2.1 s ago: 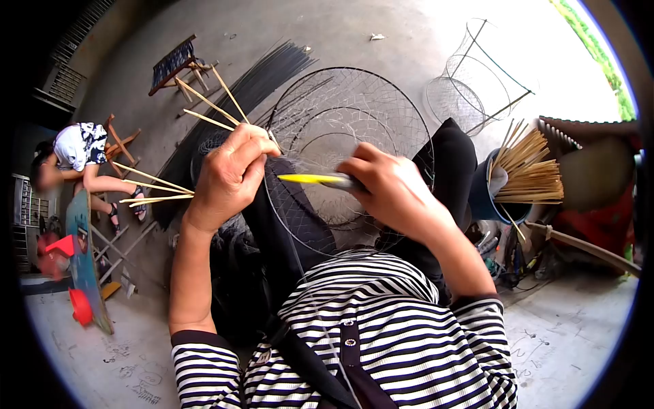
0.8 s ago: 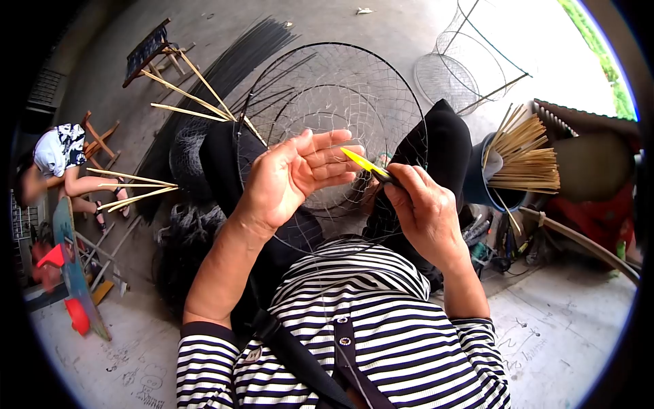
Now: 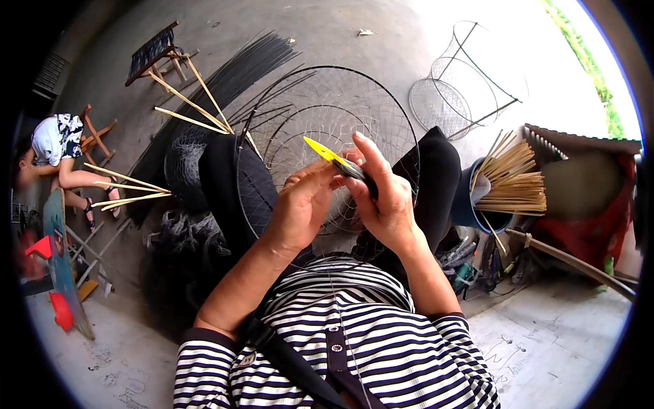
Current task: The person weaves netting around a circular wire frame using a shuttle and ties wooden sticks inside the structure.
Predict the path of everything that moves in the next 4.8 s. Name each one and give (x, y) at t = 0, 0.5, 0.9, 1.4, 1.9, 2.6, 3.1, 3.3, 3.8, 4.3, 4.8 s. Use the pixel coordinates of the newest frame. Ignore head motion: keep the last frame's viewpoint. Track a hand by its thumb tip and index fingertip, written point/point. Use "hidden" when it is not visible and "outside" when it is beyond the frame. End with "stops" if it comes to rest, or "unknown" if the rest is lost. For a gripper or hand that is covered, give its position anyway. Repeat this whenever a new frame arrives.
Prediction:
yellow netting shuttle: (343, 165) (356, 180) (363, 181) (359, 179) (340, 168) (330, 181) (326, 185) (317, 182) (341, 179) (299, 184) (286, 301)
left hand: (325, 166)/(354, 155) (319, 163)/(351, 148) (318, 164)/(352, 150) (318, 166)/(350, 156) (281, 165)/(301, 159) (273, 176)/(293, 167) (283, 177)/(290, 170) (301, 188)/(312, 180) (276, 180)/(301, 168) (302, 178)/(310, 173) (274, 123)/(298, 114)
right hand: (350, 181)/(361, 135) (365, 198)/(369, 163) (370, 197)/(373, 167) (367, 194)/(370, 163) (350, 185)/(343, 160) (350, 191)/(337, 172) (344, 196)/(334, 175) (328, 196)/(321, 158) (364, 192)/(342, 170) (309, 194)/(304, 169) (272, 325)/(249, 314)

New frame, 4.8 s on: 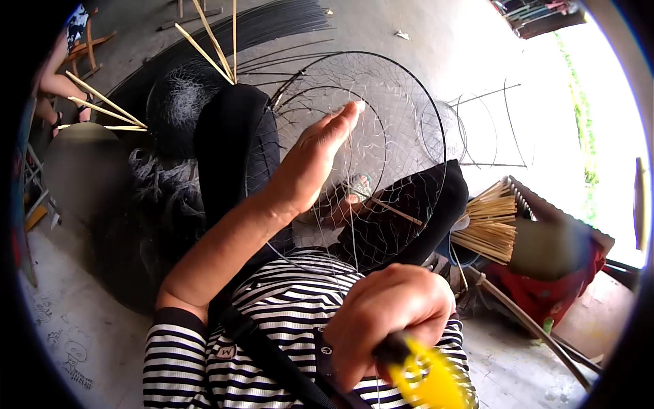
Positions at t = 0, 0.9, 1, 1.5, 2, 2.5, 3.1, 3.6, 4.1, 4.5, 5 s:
yellow netting shuttle: (409, 363) (315, 144) (315, 134) (292, 130) (256, 124) (244, 128) (245, 128) (241, 126) (245, 125) (247, 126) (242, 126)
round wire-hoop net trap: (345, 153) (345, 153) (345, 153) (345, 153) (345, 153) (345, 153) (336, 156) (331, 155) (331, 156) (329, 158) (325, 161)
bamboo support stick: (273, 111) (273, 111) (273, 111) (273, 111) (273, 111) (273, 111) (267, 124) (251, 126) (250, 128) (244, 132) (237, 133)
left hand: (353, 109)/(363, 103) (324, 216)/(311, 193) (335, 239)/(323, 229) (211, 81)/(220, 81) (246, 113)/(250, 116) (251, 142)/(251, 138) (254, 137)/(256, 130) (253, 137)/(252, 133) (258, 133)/(261, 134) (256, 135)/(259, 138) (253, 131)/(254, 133)
right hand: (393, 388)/(344, 374) (322, 165)/(329, 168) (308, 146)/(316, 152) (301, 135)/(302, 136) (276, 134)/(277, 135) (274, 153)/(273, 155) (262, 147)/(262, 149) (261, 142)/(261, 141) (265, 136)/(263, 137) (263, 137)/(263, 141) (262, 139)/(262, 144)

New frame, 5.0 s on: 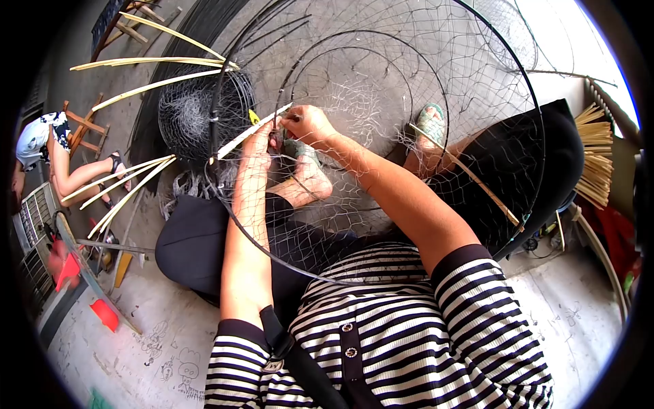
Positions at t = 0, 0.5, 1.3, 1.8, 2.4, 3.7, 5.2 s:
yellow netting shuttle: (254, 120) (239, 133) (247, 140) (341, 221) hidden (592, 348) (323, 111)
round wire-hoop net trap: (370, 123) (374, 128) (292, 79) (302, 24) stops
bamboo support stick: (251, 131) (264, 101) (226, 134) (329, 63) stops
left hand: (269, 119)/(274, 118) (248, 124)/(250, 126) (264, 139)/(264, 141) (372, 216)/(375, 215) (350, 186)/(350, 188) (397, 175)/(403, 173) (327, 124)/(332, 114)
right hand: (283, 124)/(288, 126) (321, 134)/(312, 113) (371, 211)/(345, 192) (369, 251)/(375, 225) outside (576, 359)/(568, 345) (320, 130)/(318, 113)

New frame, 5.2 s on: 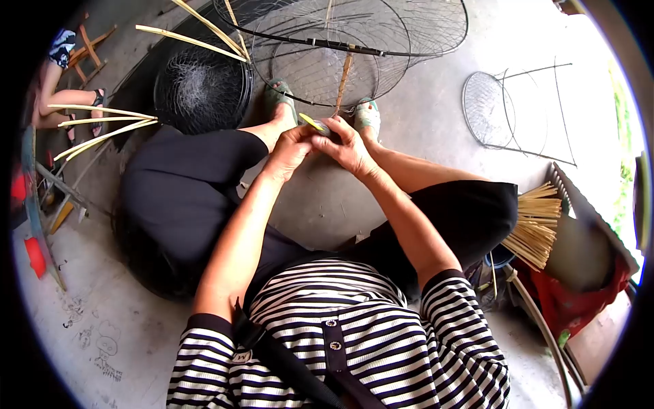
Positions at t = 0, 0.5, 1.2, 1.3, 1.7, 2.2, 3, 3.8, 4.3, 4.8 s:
yellow netting shuttle: (321, 128) (502, 373) (332, 132) (341, 134) (365, 182) (529, 380) (339, 136) (323, 112) (319, 115) (334, 116)
left hand: (318, 140)/(325, 133) (336, 158)/(339, 156) (350, 177)/(359, 177) (345, 174)/(353, 174) (336, 157)/(342, 155) (364, 157)/(369, 154) (336, 172)/(335, 170) (322, 119)/(317, 118) (324, 114)/(321, 117) (332, 112)/(332, 106)
right hand: (313, 142)/(315, 128) (494, 384)/(477, 376) (336, 145)/(333, 135) (342, 148)/(342, 145) (370, 196)/(378, 195) (496, 380)/(494, 373) (335, 151)/(346, 150) (334, 122)/(338, 122) (333, 125)/(335, 126) (336, 124)/(345, 122)

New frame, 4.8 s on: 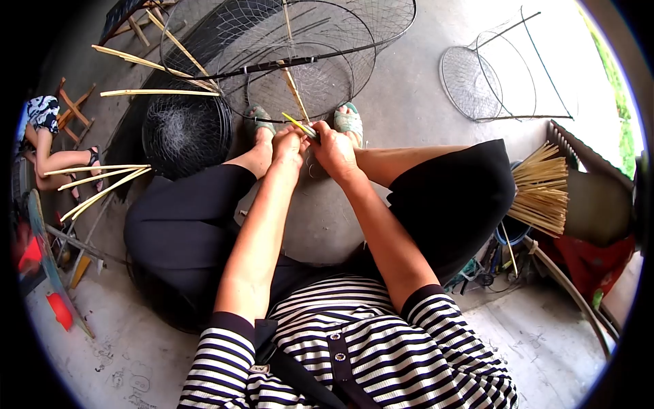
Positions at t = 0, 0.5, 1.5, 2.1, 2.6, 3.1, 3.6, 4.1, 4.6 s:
yellow netting shuttle: (308, 130) (307, 124) (267, 145) (291, 190) (280, 206) (267, 220) (314, 227) (455, 254) (394, 165)
round wire-hoop net trap: (296, 56) (296, 56) (296, 56) (296, 56) (296, 56) (296, 56) (296, 56) (299, 33) (336, 84)
bamboo support stick: (296, 95) (289, 91) (308, 106) (308, 106) (308, 106) (308, 106) (308, 106) (308, 106) (392, 103)
left hand: (306, 126)/(304, 120) (309, 122)/(303, 118) (292, 143)/(290, 139) (301, 158)/(299, 157) (294, 195)/(300, 198) (265, 181)/(270, 183) (301, 185)/(310, 186) (291, 79)/(298, 47) (375, 122)/(370, 94)
right hand: (311, 137)/(319, 133) (308, 130)/(316, 125) (419, 263)/(434, 244) (449, 203)/(456, 196) (402, 223)/(401, 211) (471, 254)/(474, 228) (507, 243)/(518, 235) (433, 265)/(431, 254) (379, 167)/(388, 143)

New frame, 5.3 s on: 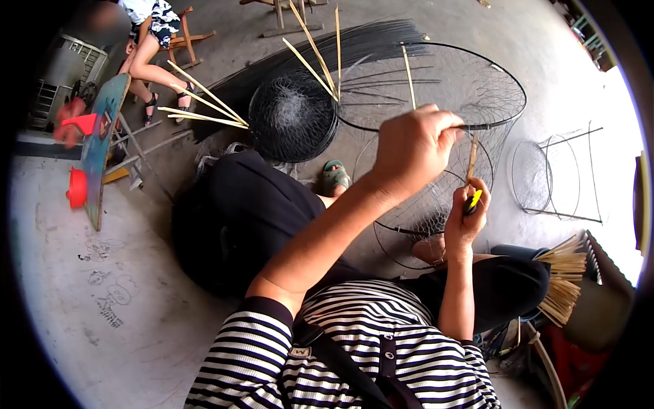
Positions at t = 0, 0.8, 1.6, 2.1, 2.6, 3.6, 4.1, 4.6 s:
yellow netting shuttle: (471, 203) (478, 200) (534, 228) hidden hidden (501, 265) (498, 269) (493, 272)
round wire-hoop net trap: (434, 138) (429, 144) (453, 151) (487, 193) (472, 182) (418, 183) (414, 177) (408, 175)
bamboo support stick: (471, 164) (469, 169) (530, 188) (614, 268) (619, 253) (589, 194) (590, 250) (600, 206)
bamboo support stick: (409, 77) (410, 110) (412, 96) (377, 13) (310, 40) (259, 13) (197, 61) (168, 117)
left hand: (459, 133)/(457, 123) (461, 197)/(465, 188) (439, 147)/(438, 126) unknown
right hand: (458, 189)/(471, 180) (467, 187)/(476, 174) (518, 204)/(511, 202) unknown

